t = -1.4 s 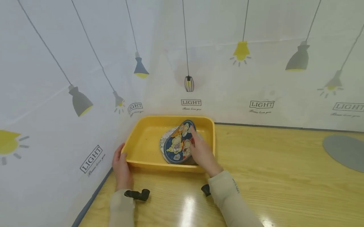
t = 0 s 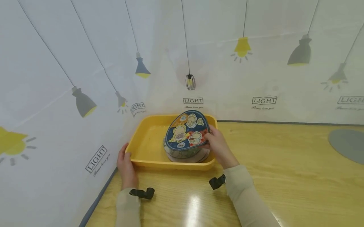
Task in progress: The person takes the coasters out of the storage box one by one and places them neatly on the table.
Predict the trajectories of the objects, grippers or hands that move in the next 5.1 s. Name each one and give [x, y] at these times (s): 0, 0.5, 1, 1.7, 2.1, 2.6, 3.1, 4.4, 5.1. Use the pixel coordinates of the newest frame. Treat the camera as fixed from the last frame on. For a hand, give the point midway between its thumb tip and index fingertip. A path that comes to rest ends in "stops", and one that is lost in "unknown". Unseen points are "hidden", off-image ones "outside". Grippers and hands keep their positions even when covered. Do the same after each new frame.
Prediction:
blue cartoon coaster: [188, 131] [189, 128] [189, 127] [189, 127] [194, 125] [203, 122] [209, 120] [210, 126] [223, 127]
right hand: [202, 129] [202, 127] [202, 128] [202, 127] [207, 126] [217, 124] [224, 123] [227, 127] [240, 129]

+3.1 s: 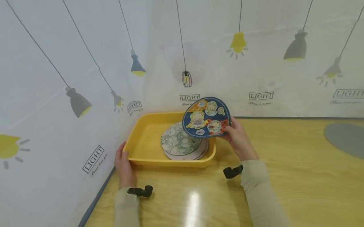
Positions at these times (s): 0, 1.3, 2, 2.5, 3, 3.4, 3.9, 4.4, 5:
blue cartoon coaster: [206, 117] [207, 123] [220, 124] [236, 125] [243, 126] [251, 125] [268, 123] [280, 124] [291, 128]
right hand: [221, 119] [224, 124] [237, 125] [251, 128] [259, 130] [267, 129] [282, 130] [291, 131] [301, 136]

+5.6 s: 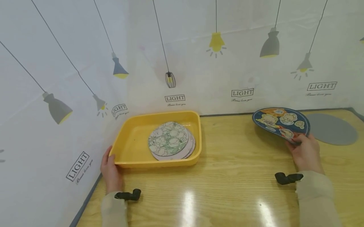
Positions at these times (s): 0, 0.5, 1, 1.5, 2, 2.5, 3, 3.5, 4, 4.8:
right hand: [290, 130] [284, 128] [284, 128] [288, 130] [290, 131] [293, 132] [295, 134] stops

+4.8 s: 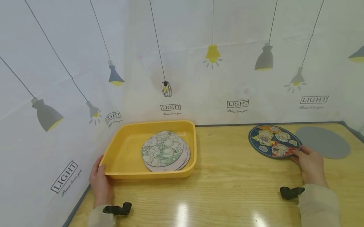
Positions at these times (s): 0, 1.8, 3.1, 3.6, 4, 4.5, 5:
right hand: [292, 146] [292, 139] [282, 129] [277, 128] [265, 125] [252, 126] [239, 128]

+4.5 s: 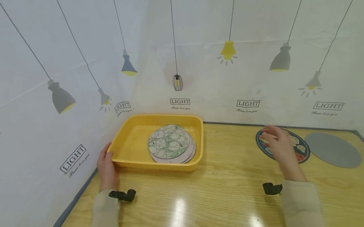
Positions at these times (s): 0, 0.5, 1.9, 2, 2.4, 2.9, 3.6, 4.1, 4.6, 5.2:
right hand: [261, 127] [248, 128] [218, 126] [218, 125] [217, 124] [208, 126] [186, 131] [179, 136] [175, 145] [181, 146]

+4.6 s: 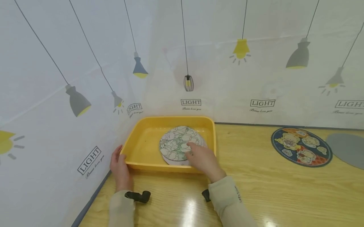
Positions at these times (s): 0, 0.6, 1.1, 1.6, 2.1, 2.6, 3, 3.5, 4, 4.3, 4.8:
right hand: [187, 147] [193, 147] [191, 150] [188, 143] [190, 137] [190, 142] [185, 146] [185, 143] [186, 149] [186, 156] [187, 148]

